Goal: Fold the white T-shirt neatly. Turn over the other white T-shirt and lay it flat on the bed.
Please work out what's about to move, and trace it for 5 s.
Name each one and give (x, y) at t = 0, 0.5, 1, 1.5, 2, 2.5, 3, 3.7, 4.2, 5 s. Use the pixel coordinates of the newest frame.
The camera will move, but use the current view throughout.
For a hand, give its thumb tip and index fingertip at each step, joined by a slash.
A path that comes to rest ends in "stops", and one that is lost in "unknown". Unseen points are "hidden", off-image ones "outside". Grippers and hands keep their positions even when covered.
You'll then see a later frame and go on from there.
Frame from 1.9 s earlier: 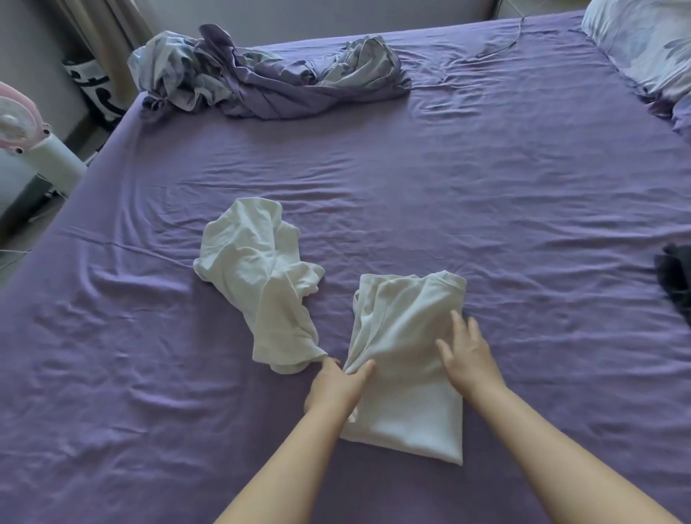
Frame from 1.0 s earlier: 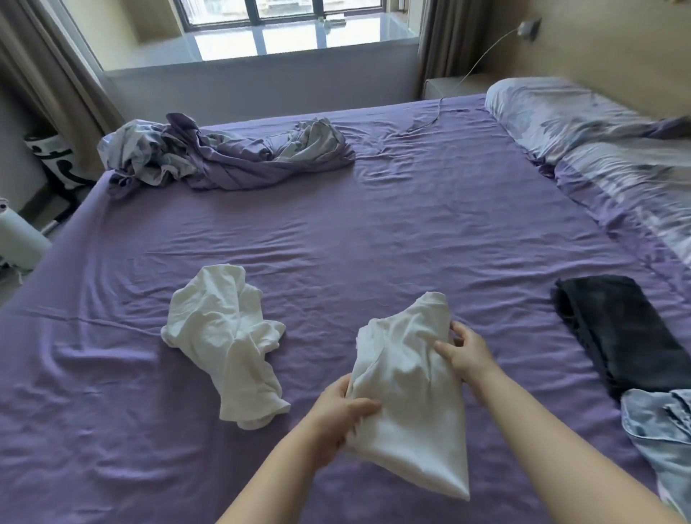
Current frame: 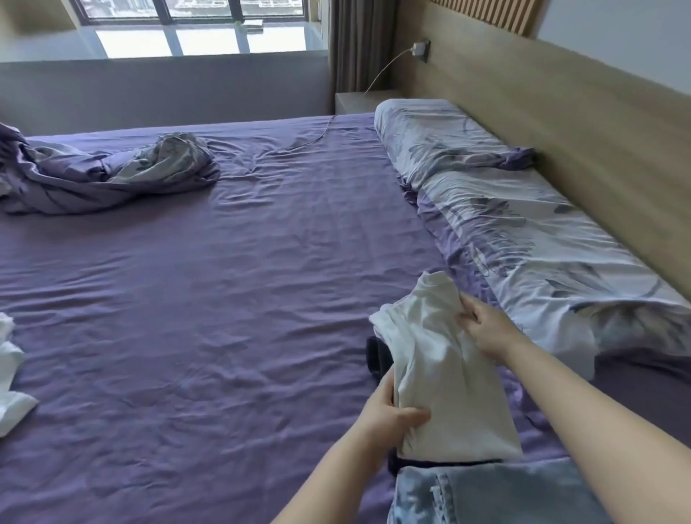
white T-shirt: (445, 378) (422, 332) stops
white T-shirt: (11, 378) (11, 378) (11, 378) (11, 378) (11, 378) outside outside outside outside outside
left hand: (430, 423)/(426, 371) (437, 424)/(423, 383) (394, 421)/(387, 374) (183, 458)/(172, 413) outside outside unknown
right hand: (454, 318)/(442, 292) (432, 368)/(437, 325) (410, 383)/(414, 351) (215, 457)/(250, 450) outside outside outside unknown

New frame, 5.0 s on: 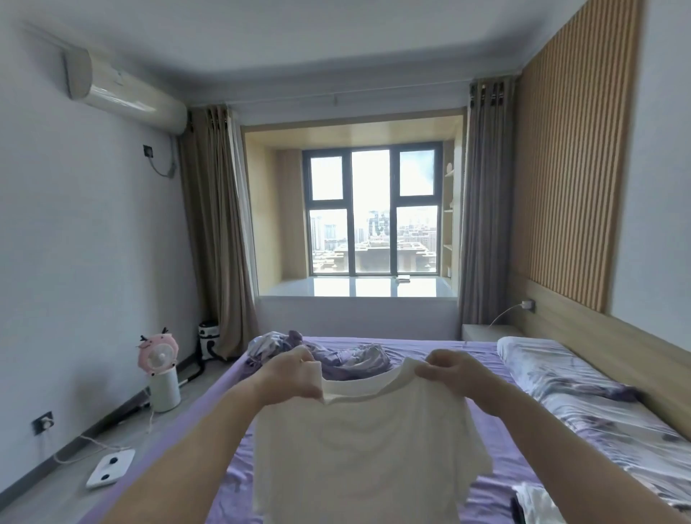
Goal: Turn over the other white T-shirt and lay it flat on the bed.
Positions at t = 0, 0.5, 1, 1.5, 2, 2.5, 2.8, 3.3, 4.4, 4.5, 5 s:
white T-shirt: (367, 454) (327, 476) (299, 479) (326, 490) (312, 480) (307, 491) (302, 497) (306, 494) outside outside outside
left hand: (323, 389)/(316, 366) (326, 375)/(327, 359) (286, 357)/(292, 356) (244, 356)/(254, 354) (240, 358)/(236, 365) (226, 365)/(235, 364) (209, 368)/(230, 365) (207, 355)/(218, 360) (320, 451)/(326, 449) (322, 456)/(325, 459) (334, 438)/(331, 443)
right hand: (411, 365)/(425, 373) (315, 378)/(304, 372) (288, 396)/(282, 358) (337, 406)/(339, 398) (370, 402)/(386, 421) (355, 431)/(360, 440) (340, 427)/(348, 439) (335, 418)/(352, 435) (409, 492)/(409, 493) (408, 493)/(410, 488) (402, 458)/(411, 460)

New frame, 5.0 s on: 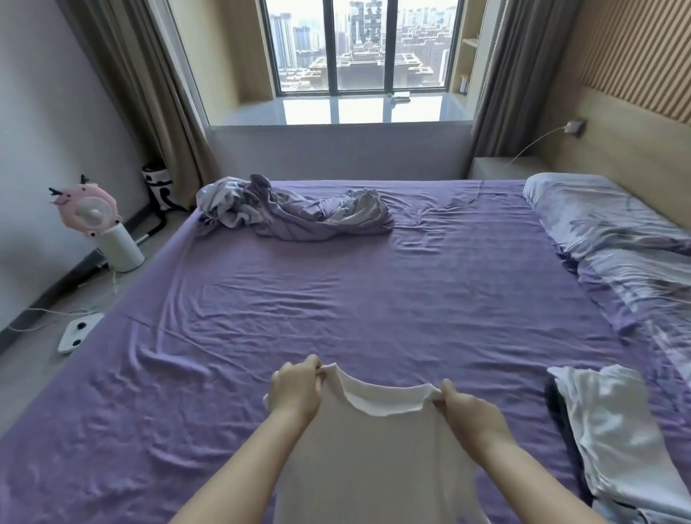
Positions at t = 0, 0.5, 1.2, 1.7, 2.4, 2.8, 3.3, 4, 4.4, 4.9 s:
white T-shirt: (376, 465) (376, 406) (368, 428) (370, 425) (371, 432) (374, 422) (374, 416) (381, 415) (379, 422) (364, 486)
left hand: (322, 365)/(318, 369) (337, 338)/(340, 341) (423, 422)/(421, 409) (420, 424)/(414, 387) (448, 444)/(449, 405) (443, 393)/(462, 385) (462, 395)/(460, 395) (486, 405)/(475, 412) (450, 391)/(461, 396) (401, 457)/(405, 434)
right hand: (434, 392)/(449, 396) (417, 357)/(430, 360) (439, 410)/(445, 407) (430, 418)/(440, 394) (456, 439)/(481, 412) (464, 440)/(470, 428) (457, 447)/(475, 438) (464, 460)/(474, 463) (455, 456)/(465, 429) (418, 512)/(421, 478)

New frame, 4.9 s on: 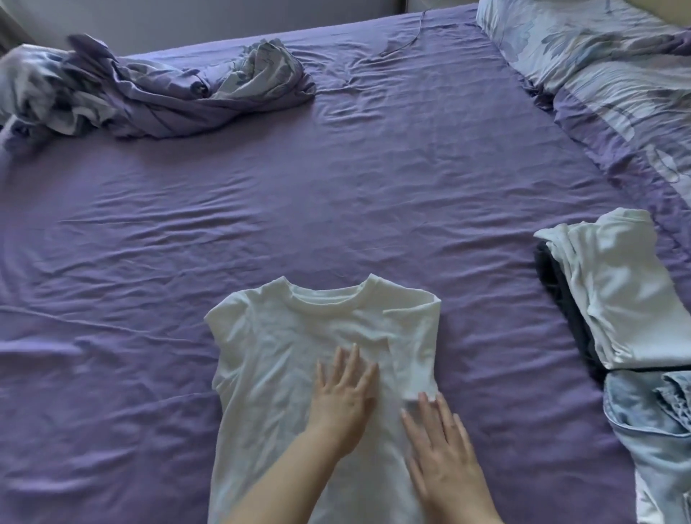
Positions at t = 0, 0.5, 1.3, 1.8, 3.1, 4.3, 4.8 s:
white T-shirt: (324, 416) (324, 416) (331, 478) (319, 478) (304, 410) (306, 400) (325, 460)
left hand: (373, 391)/(374, 359) outside outside outside (226, 316)/(214, 328) (240, 354)/(251, 327) (291, 412)/(282, 377)
right hand: (406, 452)/(403, 409) outside outside outside (239, 362)/(241, 325) (285, 367)/(306, 355) (311, 421)/(324, 389)

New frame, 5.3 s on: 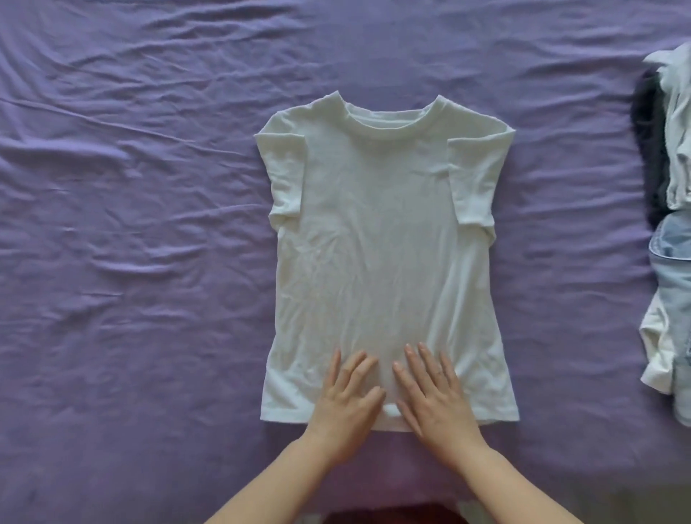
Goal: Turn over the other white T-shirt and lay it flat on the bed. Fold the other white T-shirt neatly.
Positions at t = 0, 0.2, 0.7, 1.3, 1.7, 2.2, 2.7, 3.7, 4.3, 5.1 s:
white T-shirt: (384, 265) (384, 265) (386, 265) (388, 231) (391, 198) (386, 191) (385, 194) (387, 184) stops
left hand: (374, 401)/(372, 400) (374, 446)/(370, 411) (373, 393)/(370, 395) (313, 253)/(316, 245) (292, 108)/(302, 113) (297, 111)/(302, 101) (389, 202)/(383, 169) (426, 272)/(443, 259) (427, 244)/(430, 248) (361, 273)/(381, 253)
right hand: (399, 394)/(398, 361) (407, 411)/(409, 410) (420, 407)/(413, 398) (444, 243)/(462, 244) (459, 129)/(473, 138) (460, 120)/(474, 105) (417, 163)/(418, 144) (505, 253)/(515, 238) (530, 260)/(518, 252) (499, 259)/(494, 258)

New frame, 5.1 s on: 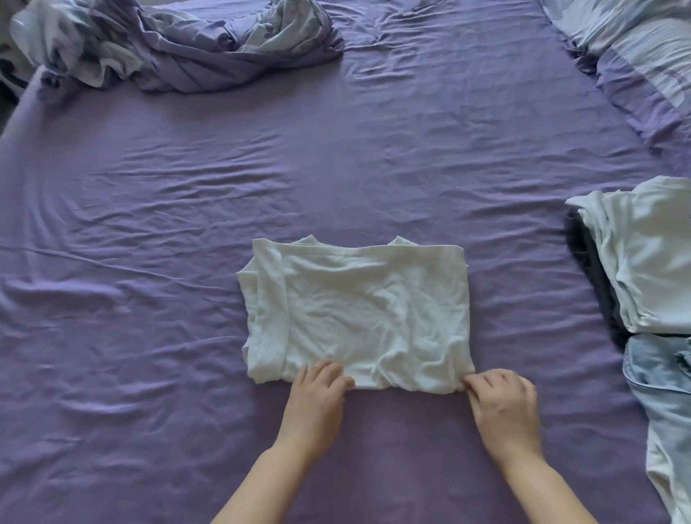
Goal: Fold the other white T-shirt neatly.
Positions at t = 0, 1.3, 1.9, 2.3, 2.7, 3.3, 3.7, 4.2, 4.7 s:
white T-shirt: (358, 316) (357, 320) (345, 320) (349, 318) (343, 312) (343, 310) (343, 310) (343, 310) (345, 319)
left hand: (332, 406)/(350, 386) (252, 377)/(245, 371) (221, 341)/(227, 344) (250, 345)/(234, 356) (238, 307)/(236, 315) (281, 303)/(272, 285) (323, 344)/(316, 309) (385, 388)/(387, 349) (494, 384)/(449, 338)
right hand: (471, 390)/(466, 387) (292, 412)/(284, 387) (306, 391)/(286, 374) (287, 380)/(273, 348) (292, 341)/(287, 312) (312, 287)/(321, 272) (348, 338)/(353, 303) (436, 323)/(444, 297) (440, 301)/(458, 291)

